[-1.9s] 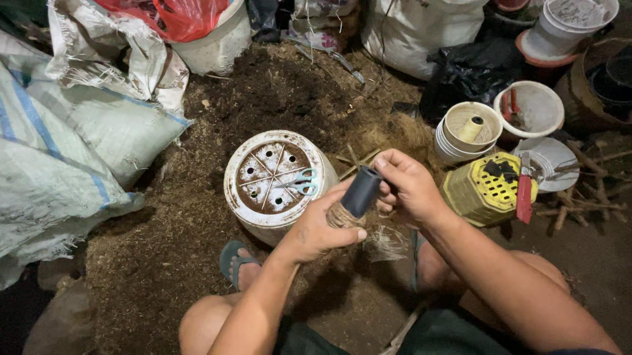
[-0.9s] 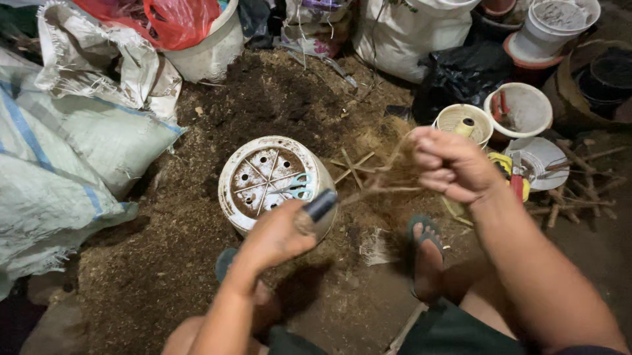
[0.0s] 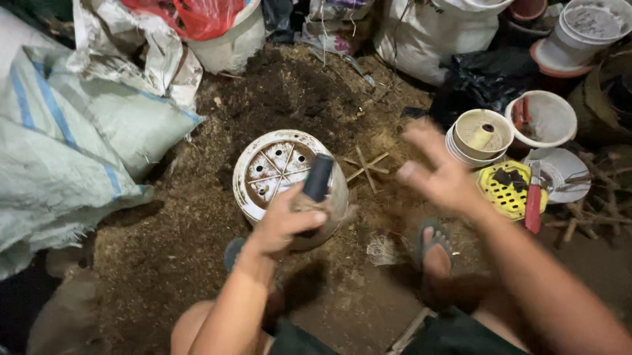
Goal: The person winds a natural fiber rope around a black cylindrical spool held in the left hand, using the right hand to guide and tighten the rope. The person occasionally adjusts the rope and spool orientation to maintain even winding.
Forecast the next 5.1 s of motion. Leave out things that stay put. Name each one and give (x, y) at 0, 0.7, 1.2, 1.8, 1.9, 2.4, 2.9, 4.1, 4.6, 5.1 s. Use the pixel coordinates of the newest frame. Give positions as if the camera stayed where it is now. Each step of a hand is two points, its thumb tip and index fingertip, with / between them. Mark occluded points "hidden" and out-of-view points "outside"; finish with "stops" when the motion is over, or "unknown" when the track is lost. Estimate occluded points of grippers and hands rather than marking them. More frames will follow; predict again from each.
black spool wound with twine: (315, 187) (285, 183) (350, 220) (335, 202) (333, 188) (339, 200) (335, 175) hidden hidden hidden
strand of jute twine: (346, 215) (347, 198) (348, 199) (348, 201) (343, 198) (351, 214) (348, 192) (180, 262) (196, 268) (111, 294)
tangled length of jute twine: hidden hidden hidden hidden hidden hidden hidden (412, 164) (412, 164) (397, 129)
left hand: (323, 219)/(328, 194) (300, 209)/(297, 176) (353, 253)/(350, 214) (340, 219)/(323, 181) (334, 208)/(318, 174) (322, 200)/(335, 194) (320, 182)/(317, 176) (88, 321)/(92, 308) (61, 327)/(74, 313) (30, 351)/(54, 330)
right hand: (405, 172)/(409, 135) (390, 196)/(381, 202) (363, 214)/(356, 208) (355, 209)/(358, 205) (357, 215)/(355, 211) (351, 215)/(344, 212) (353, 199)/(354, 208) (259, 202)/(259, 203) (273, 206)/(272, 212) (394, 160)/(388, 150)

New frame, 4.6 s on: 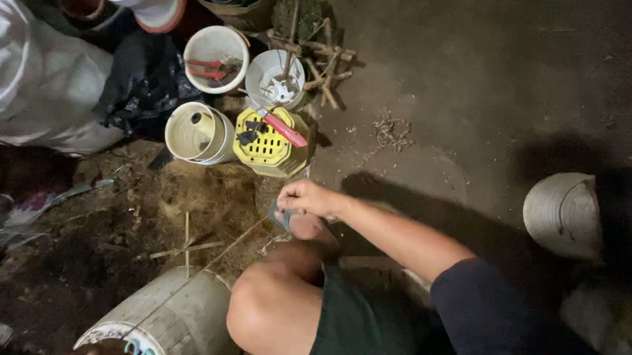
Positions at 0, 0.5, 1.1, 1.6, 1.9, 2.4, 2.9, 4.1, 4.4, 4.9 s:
black spool wound with twine: hidden hidden hidden (193, 259) (275, 197) (301, 190) (287, 179) (281, 190) stops
strand of jute twine: (202, 270) (124, 296) (156, 285) (245, 239) (317, 201) (334, 212) (353, 209) (369, 199) (374, 196) (342, 169)
tangled length of jute twine: (392, 133) (403, 114) (415, 114) (491, 209) hidden hidden hidden hidden hidden (355, 172)
left hand: (80, 330)/(91, 315) (52, 354)/(74, 333) outside/(92, 317) (174, 272)/(210, 241) (265, 195)/(293, 179) (292, 183)/(319, 178) (293, 189)/(287, 184) (373, 201)/(368, 180) (371, 198)/(372, 186) (345, 175)/(348, 174)
right hand: (277, 203)/(276, 209) (402, 147)/(395, 136) (403, 149)/(404, 145) (378, 167)/(373, 165) (340, 179)/(332, 187) (349, 203)/(344, 203) (393, 208)/(393, 203) (372, 222)/(360, 208) (385, 201)/(377, 194) (388, 179)/(383, 171)

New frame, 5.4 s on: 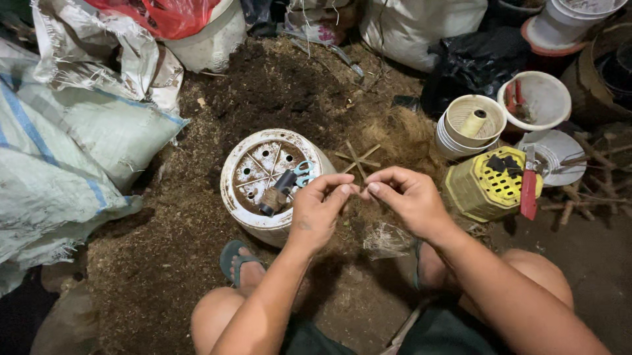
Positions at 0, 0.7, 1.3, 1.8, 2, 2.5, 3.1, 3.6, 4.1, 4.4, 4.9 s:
strand of jute twine: (354, 188) (350, 192) (360, 195) (356, 186) (360, 189) (361, 193) (365, 195) (366, 205) (368, 207) (368, 205) (354, 187)
tangled length of jute twine: (363, 191) (355, 194) (366, 195) (363, 185) (366, 188) (367, 193) (369, 195) (371, 206) (373, 207) (373, 206) (365, 182)
left hand: (349, 188)/(352, 179) (346, 184)/(347, 184) (357, 193)/(360, 191) (353, 189)/(354, 184) (358, 191)/(357, 189) (361, 196)/(361, 194) (363, 199)/(364, 198) (364, 205)/(366, 205) (364, 207)/(367, 206) (364, 204)/(367, 203) (345, 186)/(348, 197)
right hand: (374, 189)/(369, 184) (363, 199)/(361, 194) (371, 193)/(368, 188) (374, 187)/(365, 184) (372, 190)/(367, 186) (372, 195)/(369, 190) (372, 196)/(368, 191) (374, 209)/(365, 192) (377, 209)/(371, 199) (377, 208)/(375, 201) (374, 176)/(376, 177)

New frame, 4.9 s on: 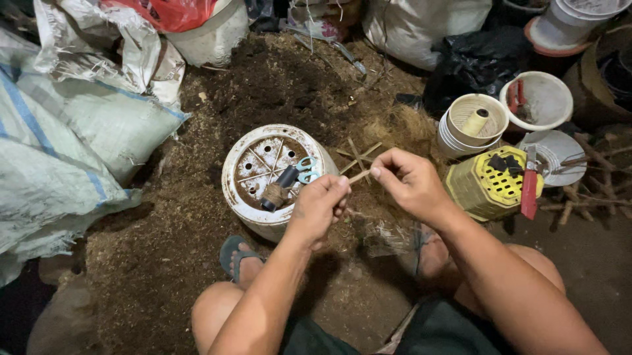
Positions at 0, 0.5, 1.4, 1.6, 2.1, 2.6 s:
tangled length of jute twine: (364, 175) (350, 183) stops
left hand: (344, 179)/(348, 190) (342, 180)/(343, 169) (345, 181)/(346, 181) (345, 177)/(347, 173) (342, 179)/(343, 174) (348, 181)/(348, 178)
right hand: (374, 169)/(376, 170) (353, 187)/(357, 184) (352, 188)/(353, 186) (354, 185)/(353, 183) (357, 188)/(357, 182) (361, 181)/(360, 178)

